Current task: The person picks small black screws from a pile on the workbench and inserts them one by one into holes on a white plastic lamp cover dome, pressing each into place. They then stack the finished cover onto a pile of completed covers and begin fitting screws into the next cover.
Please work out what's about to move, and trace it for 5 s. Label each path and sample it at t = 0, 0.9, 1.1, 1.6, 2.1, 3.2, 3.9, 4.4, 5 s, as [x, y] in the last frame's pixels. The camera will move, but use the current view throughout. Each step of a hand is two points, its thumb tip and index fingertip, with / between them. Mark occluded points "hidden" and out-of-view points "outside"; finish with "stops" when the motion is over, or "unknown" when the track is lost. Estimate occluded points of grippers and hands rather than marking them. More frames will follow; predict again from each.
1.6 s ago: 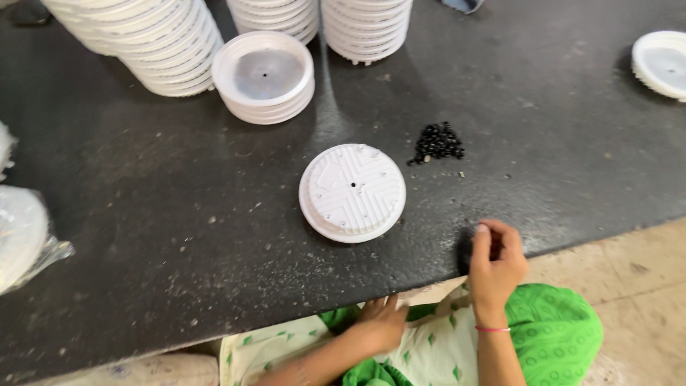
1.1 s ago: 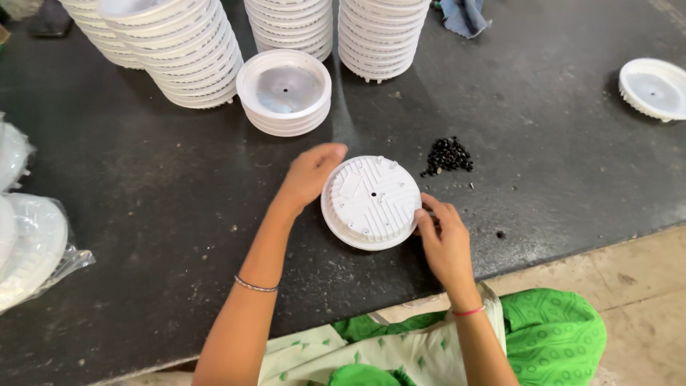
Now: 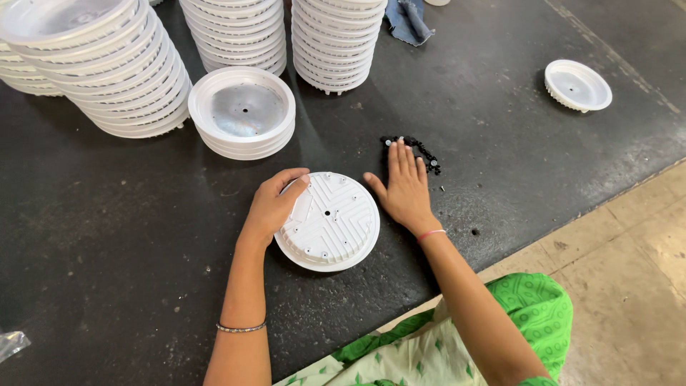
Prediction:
small black screw plug: hidden hidden hidden [416, 179] [341, 206] [316, 216] stops
left hand: [305, 179]/[307, 174] [310, 178]/[313, 171] [311, 180]/[314, 172] [310, 182]/[313, 173] [307, 183]/[310, 175] [307, 186]/[309, 178] [307, 182]/[308, 173] [307, 183]/[310, 173] [291, 195]/[285, 188]
right hand: [367, 176]/[396, 143] [452, 184]/[454, 178] [445, 183]/[447, 179] [418, 182]/[420, 177] [347, 212]/[345, 203] [334, 213]/[327, 202] [330, 221]/[307, 164] [333, 207]/[327, 153] [373, 216]/[363, 204]

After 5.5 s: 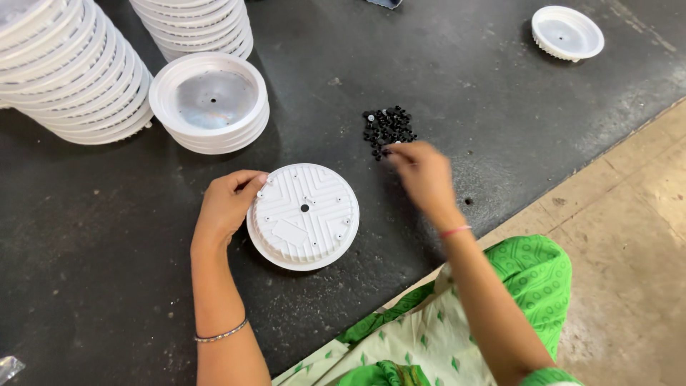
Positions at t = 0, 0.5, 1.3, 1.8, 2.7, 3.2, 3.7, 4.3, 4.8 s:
left hand: [264, 179]/[266, 176] [262, 188]/[266, 190] [248, 184]/[248, 189] stops
right hand: [395, 157]/[392, 146] [438, 158]/[442, 156] [354, 198]/[348, 190] [341, 204]/[341, 195] stops

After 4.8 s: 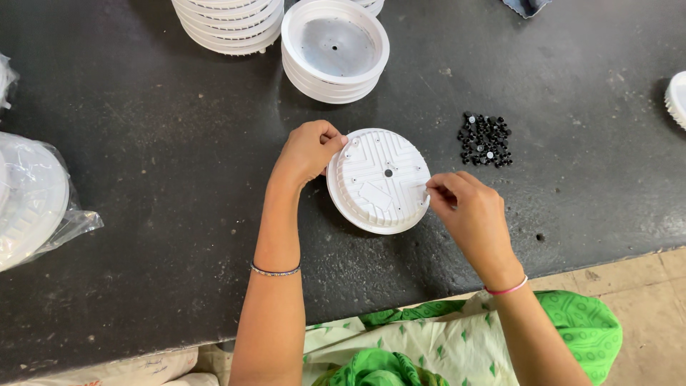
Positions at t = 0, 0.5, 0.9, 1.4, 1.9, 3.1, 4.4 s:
white ribbed lamp cover: [381, 179] [380, 179] [380, 179] [381, 179] [382, 179] [408, 201] [407, 201]
small silver screw: [427, 189] [428, 190] [421, 203] [420, 203] [419, 205] [376, 159] [367, 168]
left hand: [343, 139]/[339, 144] [344, 138]/[339, 144] [342, 140]/[338, 144] [342, 140]/[338, 145] [342, 140]/[339, 144] [371, 155]/[366, 160] [370, 154]/[366, 159]
right hand: [432, 192]/[433, 184] [432, 194]/[433, 185] [429, 207]/[429, 195] [427, 208]/[425, 196] [423, 210]/[424, 198] [383, 163]/[382, 153] [375, 175]/[373, 163]

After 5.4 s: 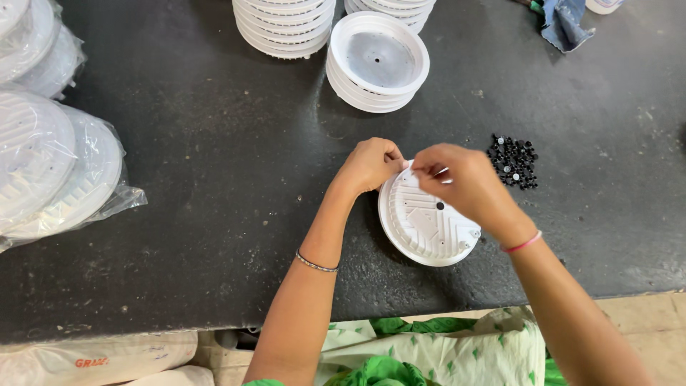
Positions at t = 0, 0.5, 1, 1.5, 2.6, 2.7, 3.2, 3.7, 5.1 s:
white ribbed lamp cover: [431, 211] [416, 197] [403, 182] [409, 30] [382, 47] stops
tall stack of white lamp covers: [391, 7] [391, 7] [391, 7] [391, 7] [391, 7] [391, 7] outside outside outside
small black screw plug: [439, 206] [447, 187] [541, 205] hidden hidden hidden hidden hidden hidden
small silver screw: [413, 172] [511, 223] [530, 228] [524, 229] [481, 201] [481, 201] [480, 202] [476, 203] [485, 196]
left hand: [403, 163]/[398, 166] [385, 151]/[384, 152] [387, 137]/[392, 143] [406, 66]/[423, 59] [467, 58]/[472, 50] [463, 52]/[466, 47] [443, 24]/[434, 11] outside [437, 13]/[386, 9]
right hand: [418, 175]/[418, 165] [521, 221]/[517, 215] [538, 229]/[535, 224] [533, 232]/[531, 226] [486, 202]/[482, 199] [485, 201]/[481, 199] [486, 203]/[482, 199] [481, 204]/[478, 200] [490, 198]/[486, 194]

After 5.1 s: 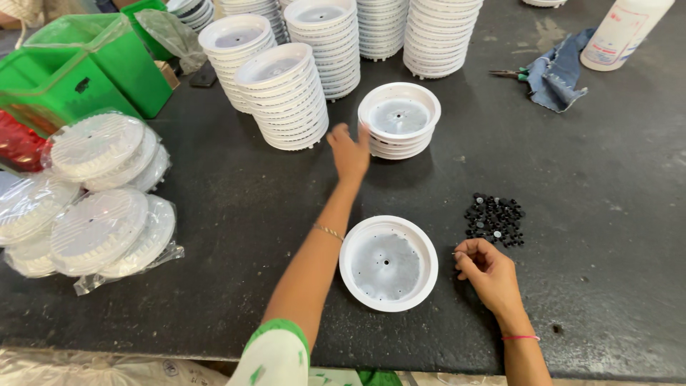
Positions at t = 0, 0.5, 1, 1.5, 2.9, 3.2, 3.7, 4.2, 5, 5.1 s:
white ribbed lamp cover: [388, 263] [388, 263] [388, 263] [388, 263] [404, 236] [380, 238] stops
small black screw plug: hidden hidden hidden hidden hidden hidden hidden [465, 244] [429, 223] [404, 225]
small silver screw: [454, 253] [454, 253] [455, 253] [455, 253] [481, 264] [475, 262] hidden hidden hidden hidden
left hand: [372, 112]/[343, 112] [370, 116]/[367, 121] [374, 114]/[364, 108] [370, 104]/[347, 93] [367, 214]/[376, 214] [352, 201]/[361, 209] [353, 197]/[359, 210] [354, 195]/[361, 209] [358, 198]/[362, 210] [360, 202]/[362, 210]
right hand: [459, 255]/[457, 251] [459, 255]/[457, 250] [458, 255]/[457, 250] [460, 253]/[458, 250] [486, 267]/[493, 264] [480, 266]/[484, 262] [467, 241]/[471, 235] [459, 245]/[462, 240] [417, 226]/[420, 217] [393, 227]/[394, 217]

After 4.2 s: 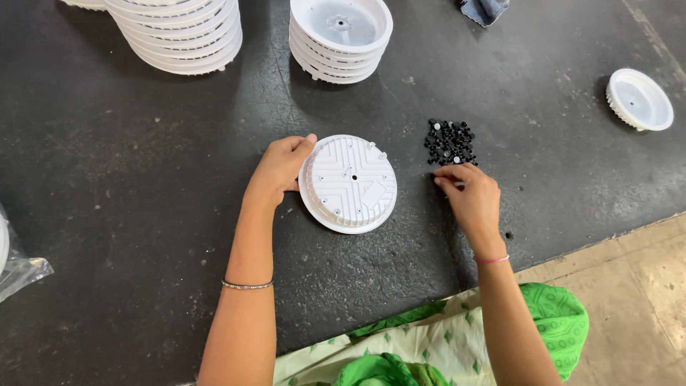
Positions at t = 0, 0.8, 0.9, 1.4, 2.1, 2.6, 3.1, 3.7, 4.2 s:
small black screw plug: [433, 175] [403, 159] [379, 165] [354, 177] stops
small silver screw: hidden hidden hidden hidden hidden hidden hidden [451, 193] [425, 178]
left hand: [313, 136]/[319, 152] [320, 140]/[320, 154] [323, 144]/[320, 153] [323, 144]/[320, 151] [323, 145]/[319, 151] [323, 142]/[321, 153] [325, 150]/[321, 150] stops
right hand: [439, 178]/[440, 172] [404, 166]/[405, 155] [381, 172]/[379, 159] [355, 183]/[349, 172] [356, 173]/[343, 117] [356, 183]/[338, 134] [378, 188]/[388, 150] [456, 200]/[455, 191] [428, 179]/[429, 173]

